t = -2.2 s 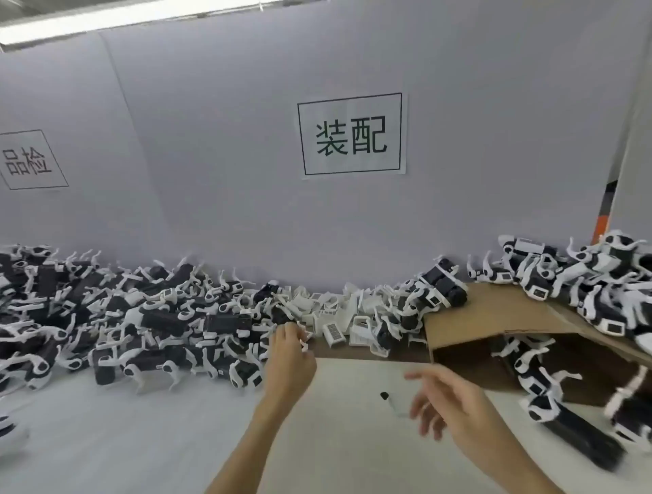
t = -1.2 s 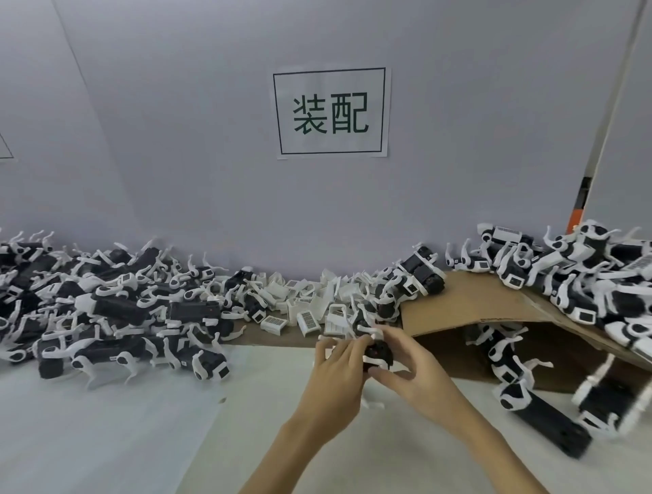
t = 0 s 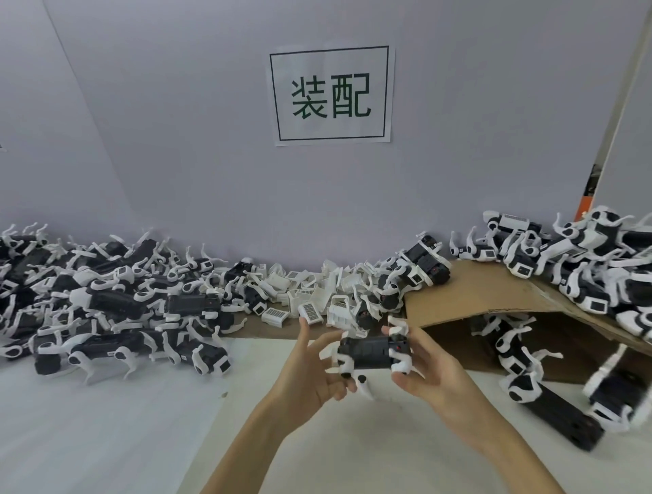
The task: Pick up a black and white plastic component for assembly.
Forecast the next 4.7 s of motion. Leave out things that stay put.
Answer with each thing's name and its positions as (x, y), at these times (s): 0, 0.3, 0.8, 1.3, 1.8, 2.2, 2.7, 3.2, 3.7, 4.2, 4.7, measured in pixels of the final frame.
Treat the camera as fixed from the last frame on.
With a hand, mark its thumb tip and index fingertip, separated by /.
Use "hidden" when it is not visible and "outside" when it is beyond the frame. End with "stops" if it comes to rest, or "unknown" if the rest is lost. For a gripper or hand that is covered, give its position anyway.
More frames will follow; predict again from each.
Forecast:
black and white robot dog toy: (371, 352) (359, 349) (373, 342) (393, 363) (381, 367) (354, 371) (362, 353) (366, 353) (320, 375) (280, 355) (284, 355)
left hand: (313, 313)/(356, 337) (345, 337)/(339, 339) (361, 354)/(354, 315) (398, 381)/(395, 319) (359, 339)/(379, 341) (309, 317)/(342, 345) (318, 313)/(347, 336) (358, 336)/(357, 349) (279, 319)/(307, 350) (229, 335)/(263, 343) (233, 335)/(269, 342)
right hand: (387, 373)/(390, 321) (401, 368)/(385, 330) (389, 368)/(389, 333) (381, 385)/(385, 340) (368, 389)/(378, 345) (355, 398)/(375, 341) (384, 357)/(379, 350) (391, 352)/(378, 358) (331, 414)/(347, 355) (331, 332)/(307, 313) (322, 322)/(310, 313)

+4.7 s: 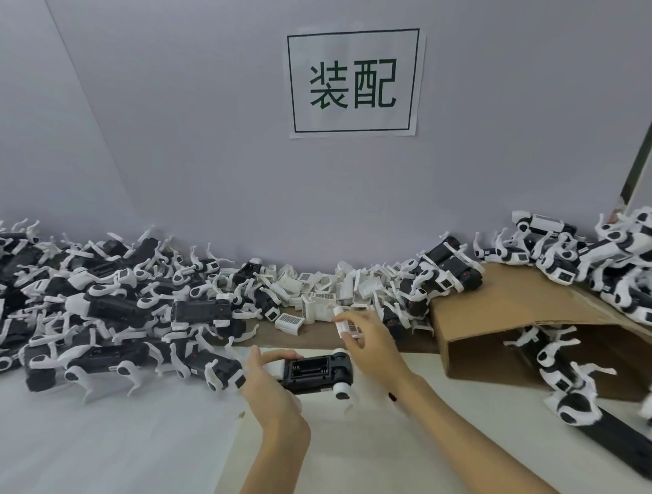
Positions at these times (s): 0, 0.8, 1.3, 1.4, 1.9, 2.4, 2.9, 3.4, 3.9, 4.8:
black and white robot dog toy: (312, 373) (395, 385) (394, 394) (394, 391) (405, 388) (404, 380) (400, 383) (398, 377) (406, 374) outside
white plastic cover with grille: (344, 324) (444, 368) (404, 394) (401, 391) (426, 392) (419, 392) (417, 392) (414, 384) (415, 368) outside
left hand: (253, 349)/(295, 359) (370, 344)/(369, 355) (370, 347)/(384, 360) (376, 348)/(387, 362) (413, 407)/(403, 365) (402, 391)/(392, 355) (407, 382)/(394, 357) (407, 385)/(386, 354) (395, 367)/(385, 361) (335, 343)/(343, 361)
right hand: (346, 332)/(332, 321) (417, 373)/(418, 346) (384, 418)/(382, 353) (393, 418)/(384, 359) (405, 402)/(396, 355) (404, 396)/(407, 362) (405, 403)/(404, 366) (401, 408)/(404, 349) (407, 396)/(407, 351) (472, 294)/(446, 304)

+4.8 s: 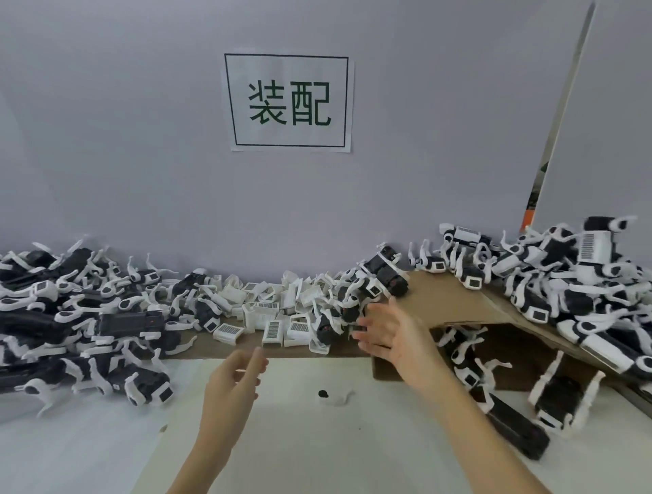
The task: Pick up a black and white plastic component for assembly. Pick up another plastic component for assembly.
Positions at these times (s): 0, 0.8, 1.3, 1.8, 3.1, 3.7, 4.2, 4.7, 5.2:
black and white robot dog toy: (141, 382) (103, 382) (118, 379) (300, 387) (304, 387) (306, 386) (324, 391) (318, 386) (268, 405)
left hand: (259, 350)/(267, 368) (177, 385)/(145, 377) (135, 412)/(148, 386) (294, 378)/(292, 333) (289, 365)/(294, 359) (307, 409)/(301, 346) (341, 414)/(315, 357) (280, 357)/(311, 348) (222, 331)/(246, 379)
right hand: (387, 299)/(367, 309) (332, 368)/(315, 376) (336, 368)/(319, 375) (324, 365)/(308, 372) (345, 400)/(324, 347) (323, 409)/(325, 352) (326, 404)/(327, 341) (321, 397)/(325, 360) (292, 388)/(300, 350)

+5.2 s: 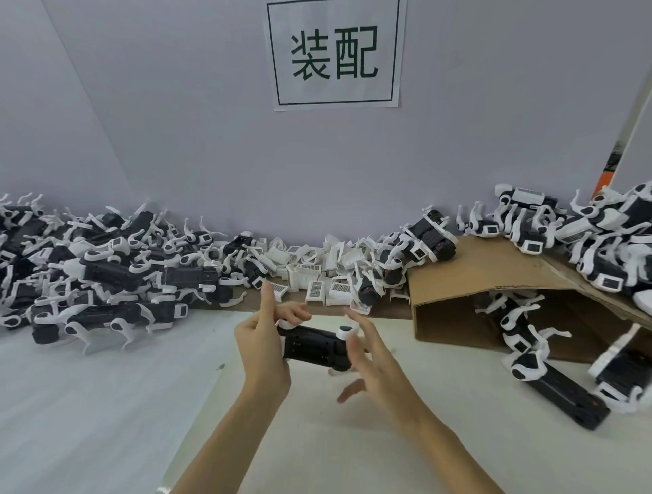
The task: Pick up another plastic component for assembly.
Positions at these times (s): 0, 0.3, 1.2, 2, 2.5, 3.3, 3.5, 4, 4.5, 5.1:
black and white robot dog toy: (317, 346) (348, 342) (342, 340) (268, 313) (307, 316) (338, 347) (340, 348) (341, 348) (341, 344) (354, 335)
white plastic cover with grille: (339, 292) (339, 292) (339, 292) (321, 285) (380, 315) (389, 321) (388, 324) (378, 326) (341, 334) (360, 328)
left hand: (272, 282)/(295, 326) (327, 300)/(331, 289) (341, 320)/(329, 302) (247, 290)/(254, 309) (288, 289)/(294, 303) (327, 310)/(329, 328) (331, 313)/(330, 329) (327, 306)/(331, 326) (319, 299)/(326, 333) (346, 306)/(349, 324)
right hand: (338, 336)/(344, 304) (367, 356)/(365, 299) (349, 332)/(334, 348) (325, 306)/(304, 285) (373, 324)/(373, 300) (381, 336)/(386, 306) (388, 331)/(374, 318) (374, 338)/(380, 296) (349, 350)/(341, 314) (357, 353)/(359, 312)

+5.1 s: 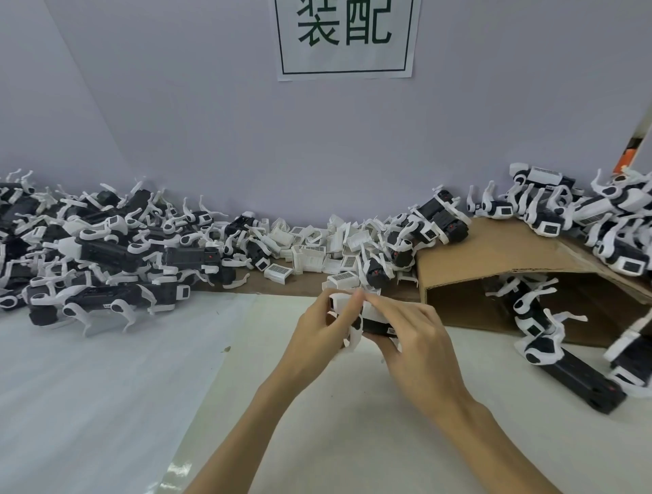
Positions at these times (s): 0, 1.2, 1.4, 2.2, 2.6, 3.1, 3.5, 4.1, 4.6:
black and white robot dog toy: (367, 318) (367, 320) (369, 320) (359, 317) (370, 317) (369, 327) (372, 333) (371, 317) (608, 135)
white plastic cover with grille: (373, 311) (371, 326) (375, 326) (363, 312) (376, 313) (378, 332) (378, 334) (389, 325) hidden
left hand: (361, 288)/(361, 307) (360, 320)/(359, 302) (365, 317)/(363, 305) (348, 294)/(338, 308) (368, 323)/(357, 299) (375, 331)/(357, 287) (376, 345)/(369, 299) (407, 325)/(359, 304) (303, 271)/(326, 288)
right hand: (369, 336)/(371, 294) (368, 326)/(373, 308) (366, 337)/(371, 307) (365, 336)/(367, 299) (371, 336)/(377, 308) (364, 354)/(374, 314) (378, 324)/(372, 324) (367, 341)/(369, 294) (624, 147)/(558, 180)

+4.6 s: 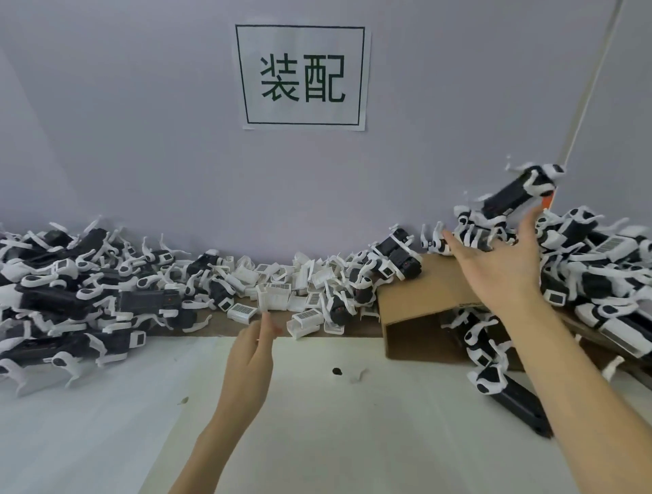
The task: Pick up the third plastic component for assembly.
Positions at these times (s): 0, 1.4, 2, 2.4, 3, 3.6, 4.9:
black and white robot dog toy: (149, 301) (336, 352) (327, 362) (336, 356) (297, 358) (325, 345) (296, 380)
left hand: (264, 315)/(287, 330) (329, 373)/(360, 298) (334, 378)/(307, 310) (315, 344)/(311, 336) (279, 335)/(289, 332) (307, 337)/(312, 326) (235, 321)/(287, 350)
right hand: (530, 202)/(489, 225) (318, 384)/(332, 320) (334, 359)/(346, 337) (356, 338)/(338, 343) (335, 382)/(331, 332) (349, 348)/(335, 333) (287, 421)/(314, 361)

